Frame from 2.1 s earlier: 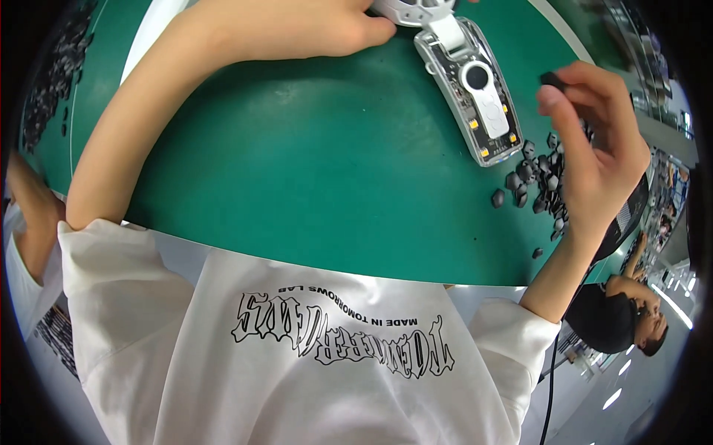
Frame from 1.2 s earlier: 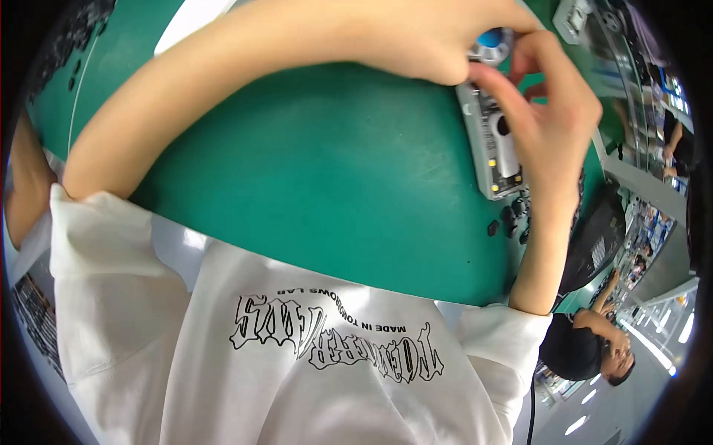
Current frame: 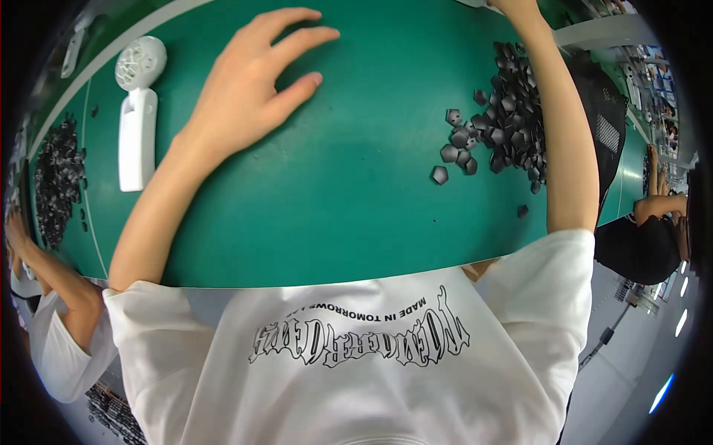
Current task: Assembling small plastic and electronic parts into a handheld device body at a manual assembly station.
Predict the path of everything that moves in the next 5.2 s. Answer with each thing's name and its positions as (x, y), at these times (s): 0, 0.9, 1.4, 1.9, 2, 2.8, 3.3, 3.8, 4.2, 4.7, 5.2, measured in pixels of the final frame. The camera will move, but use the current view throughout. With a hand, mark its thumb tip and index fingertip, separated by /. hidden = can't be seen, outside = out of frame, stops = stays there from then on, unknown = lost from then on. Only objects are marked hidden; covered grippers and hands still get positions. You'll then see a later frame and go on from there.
handheld fan with soccer-ball head: outside (375, 105) (372, 129) (382, 122) (385, 123) (485, 106) (367, 51) (428, 80) (418, 85) (385, 89) (382, 95)
black pentagon cap: hidden (489, 97) (431, 91) (444, 83) (445, 84) hidden hidden hidden hidden hidden hidden
black pentagon cap: hidden hidden hidden hidden hidden (489, 177) (446, 108) (416, 98) (408, 86) hidden hidden
left hand: (310, 78)/(340, 29) (363, 150)/(386, 75) (374, 94)/(387, 33) (365, 62)/(379, 18) (384, 77)/(400, 33) (205, 60)/(216, 39) (414, 89)/(434, 43) (373, 80)/(393, 38) (395, 111)/(415, 63) (312, 95)/(365, 42) (362, 129)/(402, 74)
right hand: outside (496, 109)/(495, 96) (442, 87)/(444, 74) (450, 92)/(468, 59) (450, 91)/(469, 62) (481, 189)/(493, 193) (463, 135)/(475, 134) (420, 108)/(441, 98) (415, 89)/(432, 70) (503, 114)/(501, 100) (470, 113)/(467, 94)

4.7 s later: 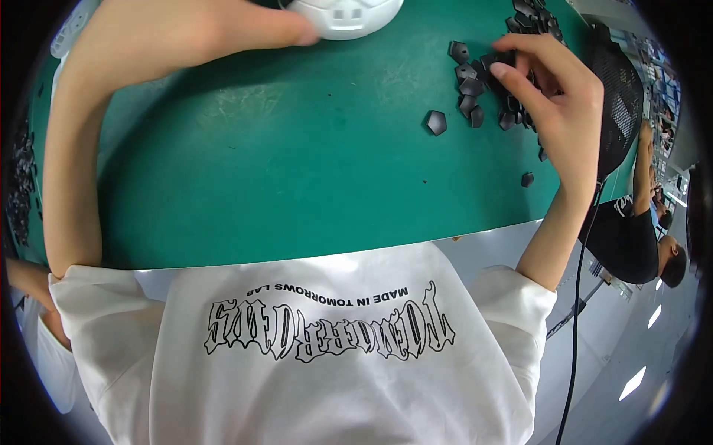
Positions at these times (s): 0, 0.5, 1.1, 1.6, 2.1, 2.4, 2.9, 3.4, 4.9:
handheld fan with soccer-ball head: (345, 13) (341, 11) (323, 7) (330, 9) (328, 0) (313, 3) (304, 14) (321, 32) outside
black pentagon cap: hidden hidden hidden hidden outside (282, 1) (275, 11) hidden hidden
black pentagon cap: hidden (453, 46) (423, 33) (383, 21) (356, 27) (347, 29) (329, 39) (312, 46) hidden
left hand: (239, 28)/outside (310, 66)/outside (285, 51)/outside (314, 52)/outside (323, 54)/outside (313, 63)/outside (319, 85)/outside (335, 101)/(384, 8) (293, 26)/outside
right hand: (505, 60)/(504, 43) (463, 53)/(461, 30) (435, 51)/(449, 36) (390, 10)/(404, 2) (357, 14)/outside (365, 27)/(368, 2) (347, 41)/(346, 8) (460, 20)/outside (401, 10)/outside

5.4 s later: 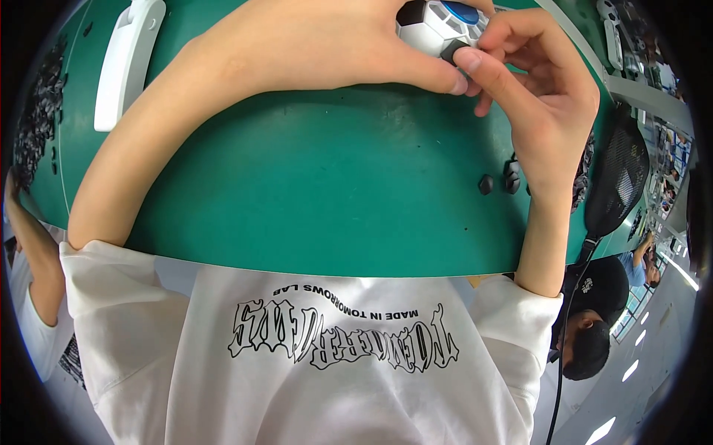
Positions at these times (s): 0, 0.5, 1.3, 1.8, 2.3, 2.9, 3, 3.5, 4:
handheld fan with soccer-ball head: (448, 28) (451, 33) (444, 42) (462, 60) (477, 57) (498, 90) (499, 96) (458, 72) (425, 58)
black pentagon cap: (453, 51) (450, 48) hidden hidden (421, 8) hidden hidden hidden hidden
black pentagon cap: hidden hidden hidden (509, 132) (490, 49) (476, 42) (470, 46) (488, 89) hidden
left hand: (440, 79)/(447, 19) (452, 80)/(459, 32) (446, 65)/(477, 9) (396, 33)/outside (427, 47)/outside (461, 47)/(470, 5) (462, 53)/(474, 10) (418, 33)/outside (367, 63)/(446, 0)
right hand: (449, 55)/(476, 48) (456, 48)/(474, 45) (542, 153)/(548, 136) (517, 149)/(522, 137) (520, 88)/(539, 71) (484, 61)/(502, 43) (486, 60)/(497, 42) (486, 97)/(493, 89) (461, 88)/(460, 77)

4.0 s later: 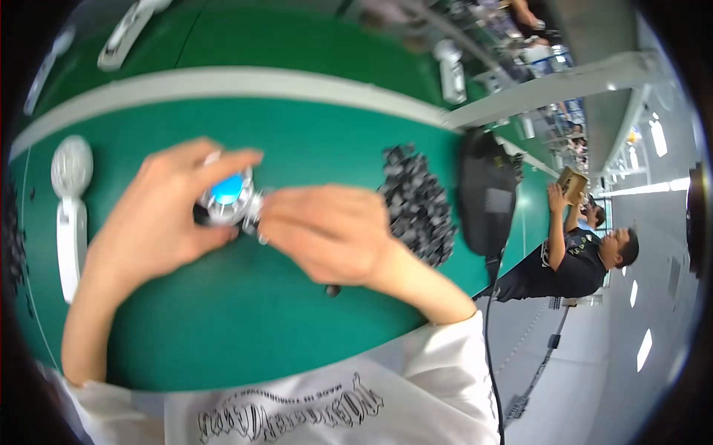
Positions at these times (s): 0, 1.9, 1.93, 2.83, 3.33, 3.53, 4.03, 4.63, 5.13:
handheld fan with soccer-ball head: (254, 209) (283, 182) (294, 164) hidden hidden hidden hidden hidden hidden
handheld fan with soccer-ball head: hidden hidden hidden (217, 4) (263, 4) (250, 128) (232, 259) (239, 284) (236, 291)
black pentagon cap: hidden hidden hidden hidden hidden hidden (377, 206) (403, 275) (300, 203)
left hand: (222, 226)/(254, 157) (189, 176)/(209, 105) (170, 175)/(186, 103) (232, 22)/outside (273, 6)/outside (232, 132)/(265, 45) (260, 258)/(230, 182) (252, 258)/(241, 216) (249, 231)/(234, 184)
right hand: (281, 223)/(267, 225) (279, 201)/(293, 147) (290, 182)/(305, 131) (382, 188)/(380, 171) (343, 231)/(352, 221) (354, 225)/(364, 223) (383, 207)/(387, 206) (379, 277)/(385, 276) (305, 211)/(299, 209)

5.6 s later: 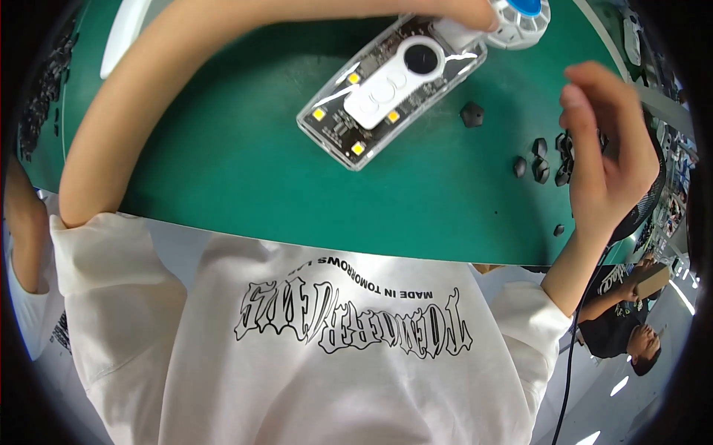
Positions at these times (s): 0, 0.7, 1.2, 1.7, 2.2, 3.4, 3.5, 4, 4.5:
handheld fan with soccer-ball head: (418, 65) (402, 63) (409, 62) (422, 52) (448, 49) (506, 62) (503, 59) (521, 56) (504, 57)
black pentagon cap: (472, 113) (480, 96) (496, 39) (505, 38) (500, 40) hidden hidden hidden hidden
black pentagon cap: hidden hidden hidden hidden hidden (521, 185) (527, 205) (531, 82) (510, 67)
left hand: (510, 12)/outside (496, 18)/outside (493, 31)/outside (499, 34)/outside (488, 31)/outside (431, 33)/(523, 12) (430, 42)/(520, 13) (465, 60)/(566, 33) (479, 79)/(514, 42)
right hand: (552, 87)/(566, 71) (497, 102)/(508, 89) (504, 33)/(530, 17) (502, 44)/(520, 19) (488, 36)/outside (522, 179)/(530, 178) (529, 193)/(536, 200) (542, 110)/(553, 103) (530, 80)/(538, 65)

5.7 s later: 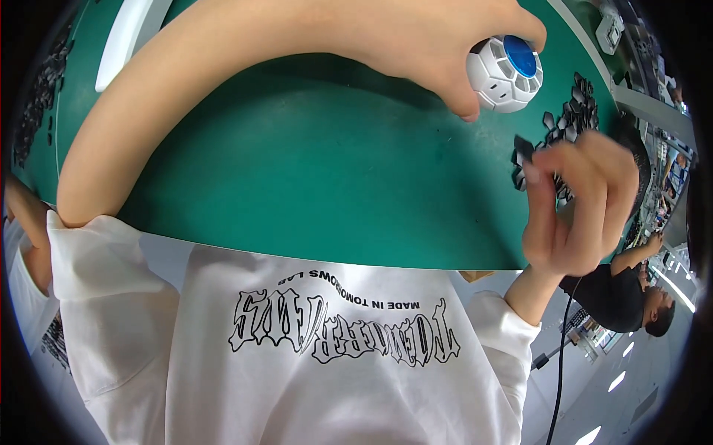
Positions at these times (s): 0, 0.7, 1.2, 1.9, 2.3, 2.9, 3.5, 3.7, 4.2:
handheld fan with soccer-ball head: (501, 72) (505, 62) (496, 71) (498, 71) (506, 80) (487, 83) (435, 40) (412, 25) (488, 66)
black pentagon cap: (524, 149) (493, 84) (489, 81) (468, 47) (484, 60) hidden hidden hidden hidden
black pentagon cap: hidden hidden hidden (539, 190) (523, 111) (479, 73) hidden hidden hidden
black pentagon cap: hidden hidden hidden hidden (535, 182) (535, 182) (521, 164) (539, 199) (538, 194)
left hand: (466, 94)/(486, 43) (480, 94)/(487, 48) (467, 94)/(505, 39) (442, 86)/(510, 29) (455, 120)/(499, 54) (497, 161)/(564, 100) (466, 51)/outside (468, 71)/(503, 15) (474, 119)/(554, 86)
right hand: (530, 151)/(547, 146) (495, 87)/(529, 67) (550, 125)/(561, 110) (525, 197)/(554, 195) (536, 117)/(553, 109) (482, 88)/(529, 76) (517, 165)/(529, 150) (528, 195)/(545, 204) (523, 182)/(550, 191)

